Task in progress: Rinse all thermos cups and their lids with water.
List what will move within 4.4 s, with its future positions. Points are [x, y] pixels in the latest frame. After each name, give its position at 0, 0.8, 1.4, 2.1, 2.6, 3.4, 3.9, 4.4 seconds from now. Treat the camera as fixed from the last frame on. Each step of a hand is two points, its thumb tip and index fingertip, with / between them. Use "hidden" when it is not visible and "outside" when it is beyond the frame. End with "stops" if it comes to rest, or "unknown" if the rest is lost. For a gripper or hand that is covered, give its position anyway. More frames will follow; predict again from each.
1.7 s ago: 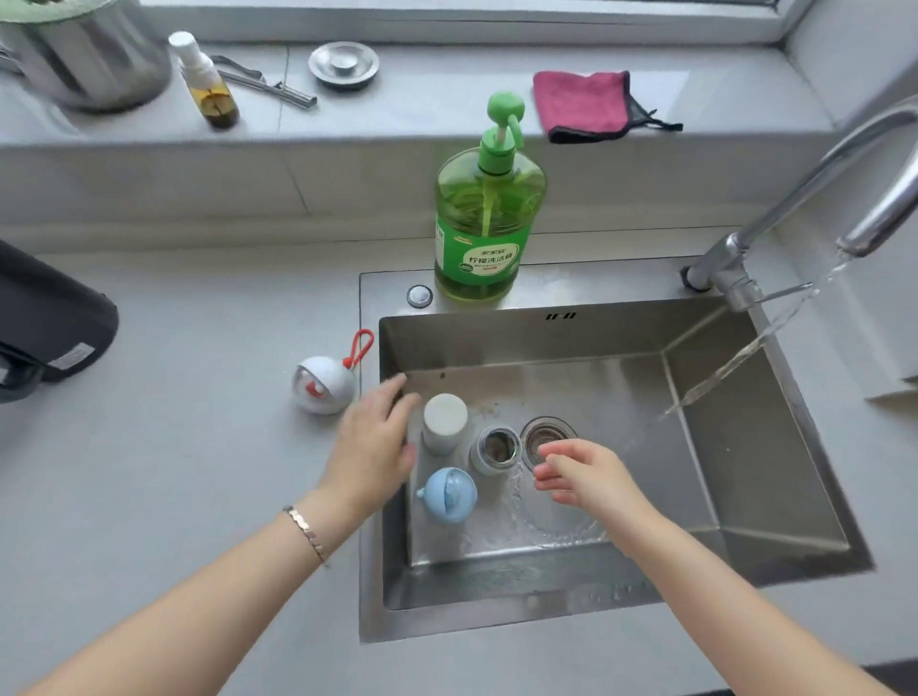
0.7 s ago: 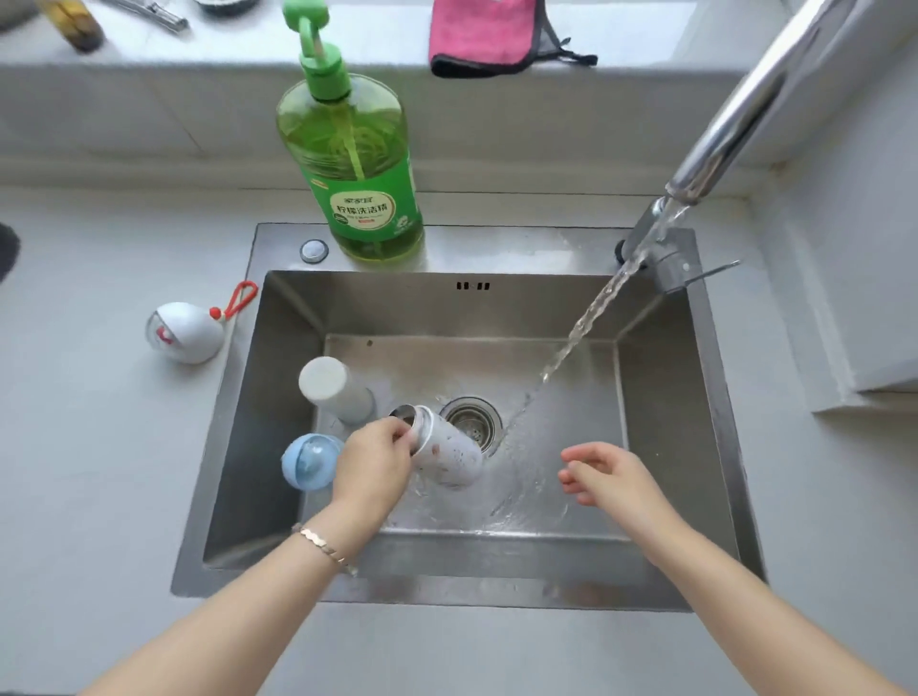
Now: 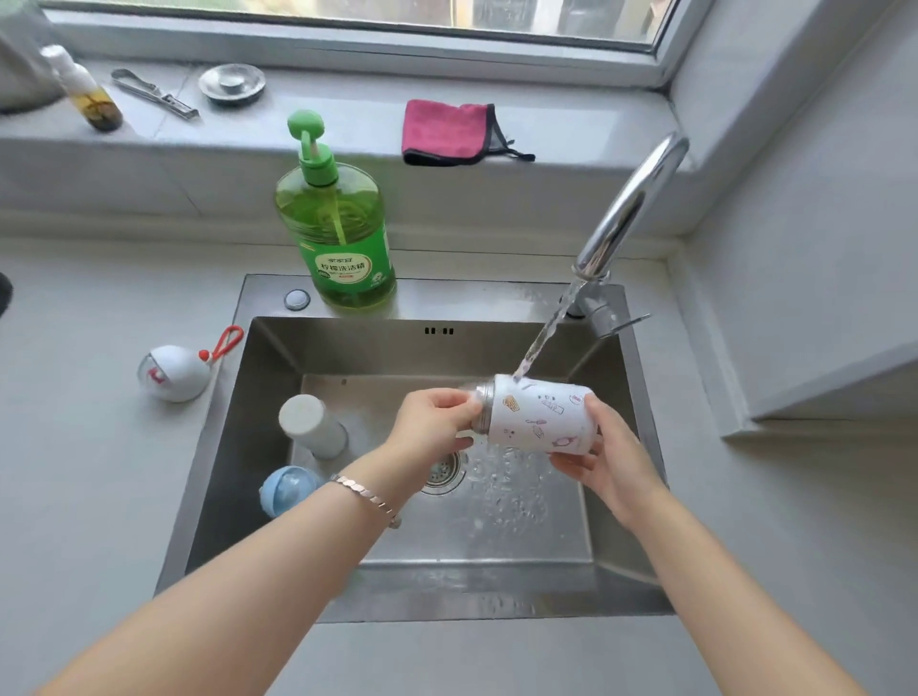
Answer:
white patterned thermos cup: [535, 415] [468, 387] [558, 378] [555, 366] [527, 365] [507, 375] [532, 382] [528, 388]
left hand: [481, 403]/[487, 404] [436, 386]/[449, 398] [509, 339]/[521, 371] [514, 334]/[500, 327] [473, 331]/[475, 385] [461, 345]/[472, 359] [495, 365]/[482, 349] [401, 422]/[412, 419]
right hand: [581, 395]/[562, 395] [498, 373]/[505, 341] [571, 370]/[583, 355] [583, 345]/[557, 353] [536, 364]/[550, 334] [507, 388]/[532, 347] [501, 420]/[531, 360] [495, 428]/[528, 373]

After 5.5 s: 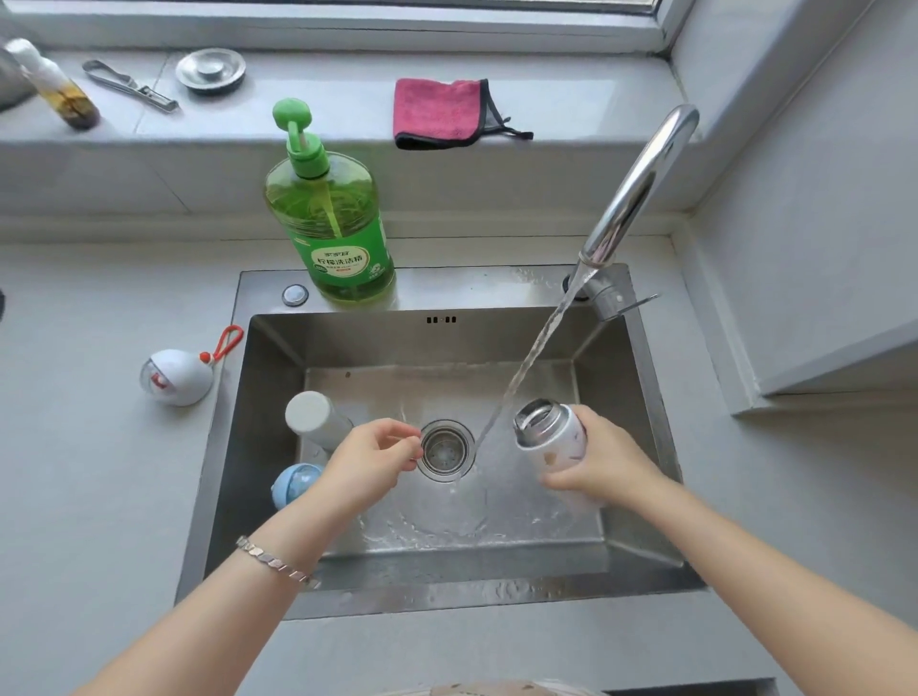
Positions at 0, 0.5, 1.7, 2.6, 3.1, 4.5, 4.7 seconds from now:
white patterned thermos cup: [552, 438] [529, 399] [541, 408] [602, 439] [529, 417] [540, 483] [554, 505]
left hand: [416, 440]/[426, 437] [554, 408]/[515, 336] [462, 354]/[496, 354] [476, 426]/[466, 421] [545, 417]/[523, 370] [362, 513]/[371, 498] [349, 526]/[358, 512]
right hand: [540, 477]/[545, 423] [495, 436]/[522, 372] [564, 386]/[595, 357] [611, 415]/[640, 386] [500, 455]/[526, 389] [543, 523]/[545, 451] [567, 544]/[570, 471]

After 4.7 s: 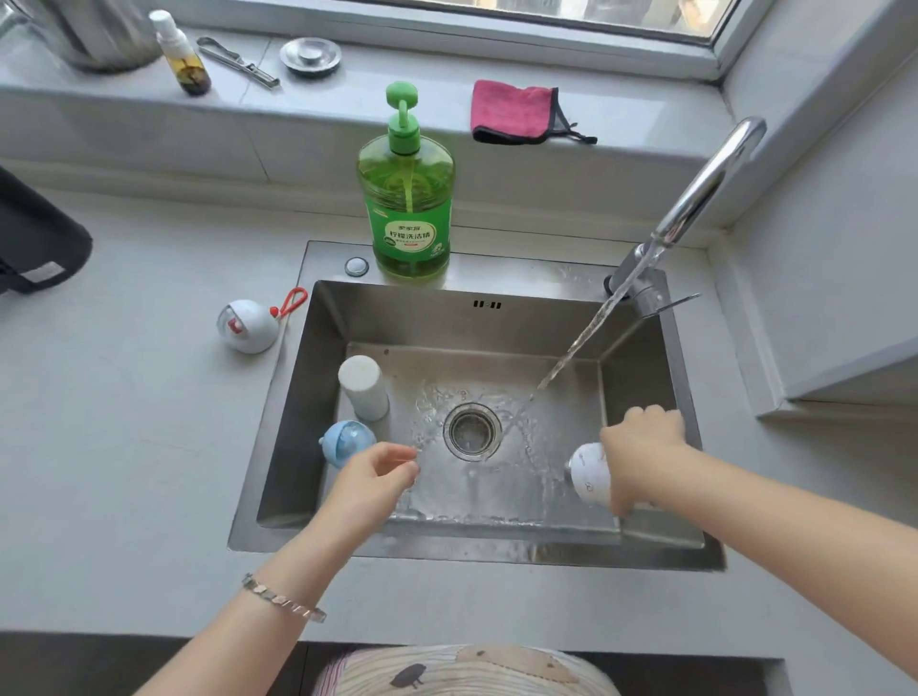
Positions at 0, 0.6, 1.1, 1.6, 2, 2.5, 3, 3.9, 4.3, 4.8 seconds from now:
white patterned thermos cup: [592, 472] [368, 414] [188, 362] [189, 372] stops
blue domed lid with loop: [346, 443] [346, 443] [346, 443] [346, 443] [358, 444] [518, 369] [585, 346] [589, 359] [568, 348] [589, 348]
left hand: [413, 463]/[419, 453] [354, 417]/[327, 392] [213, 377]/[163, 336] [318, 437]/[318, 398] [363, 461]/[358, 418] [535, 402]/[508, 344] [594, 386]/[575, 328] [558, 342]/[565, 349] [537, 334]/[545, 333] [548, 361]/[550, 351]
right hand: [607, 503]/[611, 442] [341, 453]/[359, 379] [356, 443]/[377, 378] [419, 466]/[422, 442] [501, 464]/[499, 446] [542, 418]/[548, 364] [563, 386]/[589, 315] [605, 323]/[579, 354] [577, 315]/[549, 328] [568, 380]/[587, 311]

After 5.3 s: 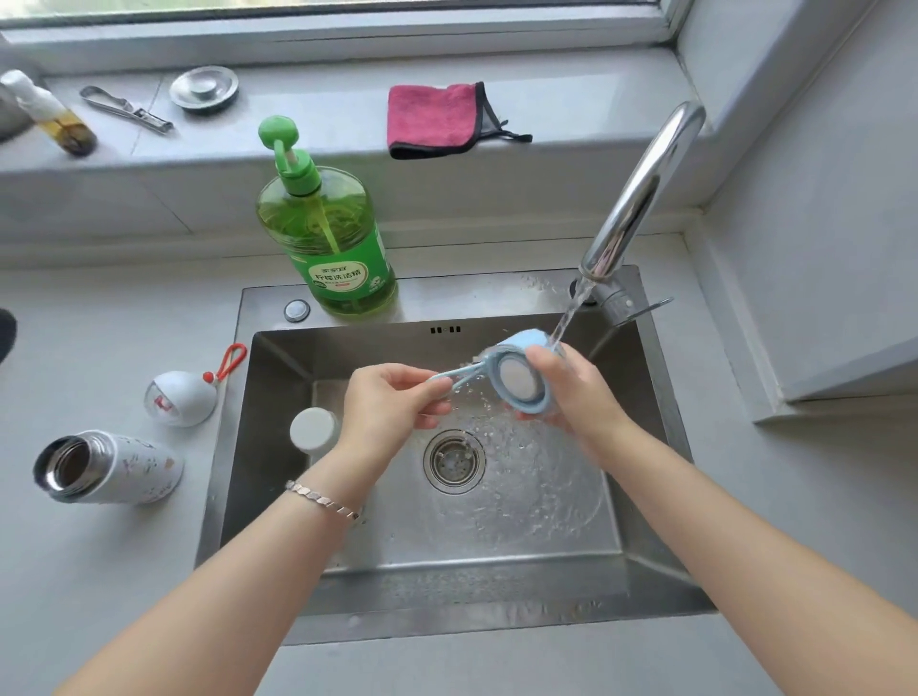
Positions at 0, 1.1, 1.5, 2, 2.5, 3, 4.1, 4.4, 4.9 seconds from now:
blue domed lid with loop: [522, 373] [534, 385] [525, 377] [551, 410] [424, 524] [67, 575] [166, 548] stops
light blue patterned thermos cup: [321, 507] [321, 507] [321, 507] [321, 507] [321, 507] [321, 507] [319, 504] [332, 517] [521, 413]
left hand: [448, 381]/[445, 379] [505, 328]/[510, 356] [424, 387]/[431, 375] [377, 455]/[392, 445] [349, 548]/[336, 506] [113, 577]/[48, 547] [331, 510]/[329, 513] [325, 504]/[321, 521] [465, 403]/[474, 402]
right hand: [516, 354]/[506, 353] [505, 422]/[528, 343] [538, 337]/[501, 369] [523, 414]/[556, 367] [403, 563]/[412, 442] [202, 589]/[180, 500] [424, 526]/[421, 508] [475, 542]/[469, 522] [570, 403]/[557, 398]

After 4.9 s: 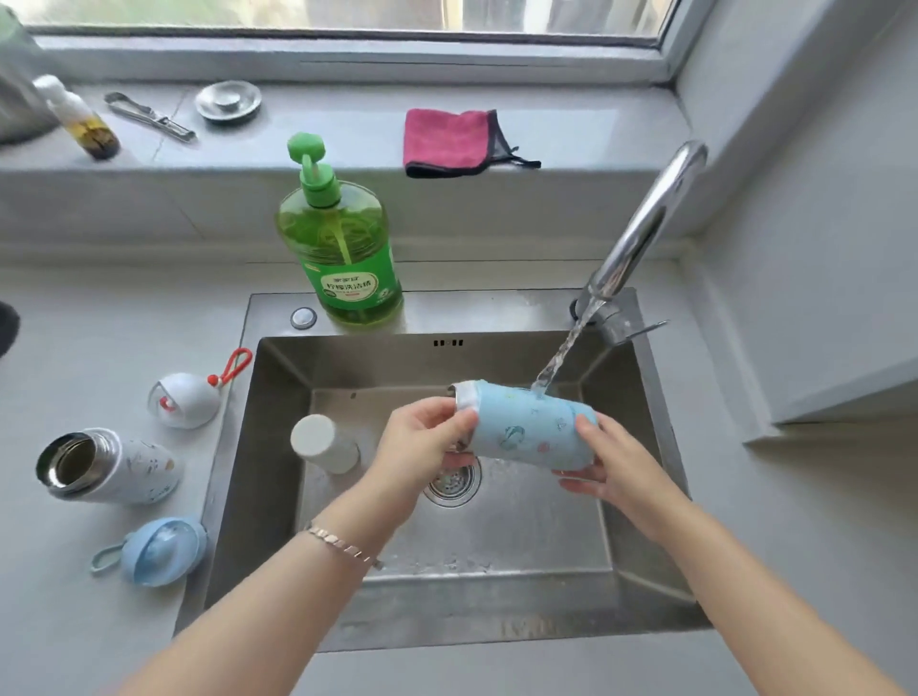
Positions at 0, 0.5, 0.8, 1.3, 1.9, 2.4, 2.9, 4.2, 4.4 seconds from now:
light blue patterned thermos cup: [525, 425] [576, 426] [485, 412] [493, 411] [561, 402] [505, 398] [540, 422] [625, 510] [640, 516]
left hand: [472, 413]/[481, 413] [523, 430]/[517, 409] [430, 417]/[429, 412] [434, 422]/[448, 432] [508, 384]/[513, 383] [451, 367]/[457, 367] [507, 399]/[508, 372] [381, 500]/[390, 490] [388, 500]/[397, 493]
right hand: [571, 417]/[558, 411] [619, 417]/[622, 405] [524, 385]/[531, 371] [506, 397]/[536, 343] [612, 364]/[591, 404] [547, 380]/[544, 386] [509, 463]/[541, 391] [582, 538]/[595, 485] [597, 548]/[611, 497]

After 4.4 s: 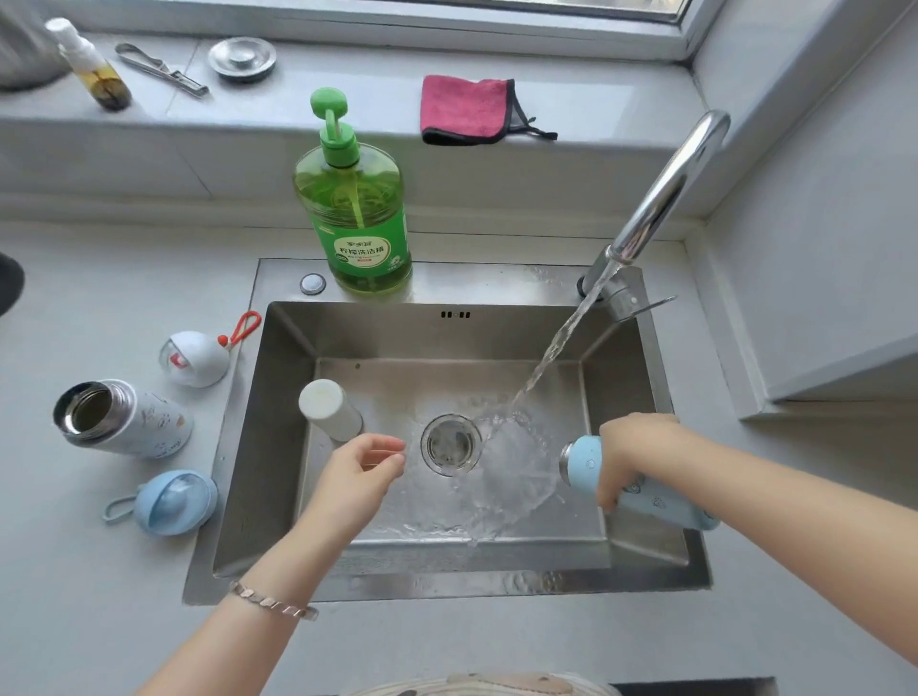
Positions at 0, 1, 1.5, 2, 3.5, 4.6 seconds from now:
light blue patterned thermos cup: [638, 484] [545, 415] [557, 397] [520, 424] [575, 452] [534, 392]
left hand: [400, 456]/[409, 449] [474, 407]/[472, 388] [574, 379]/[530, 315] [434, 364]/[471, 376] [516, 436]/[507, 434] [378, 450]/[386, 439]
right hand: [599, 507]/[613, 463] [517, 442]/[543, 376] [527, 433]/[561, 363] [573, 396]/[576, 369] [621, 415]/[626, 402] [503, 418]/[540, 365]

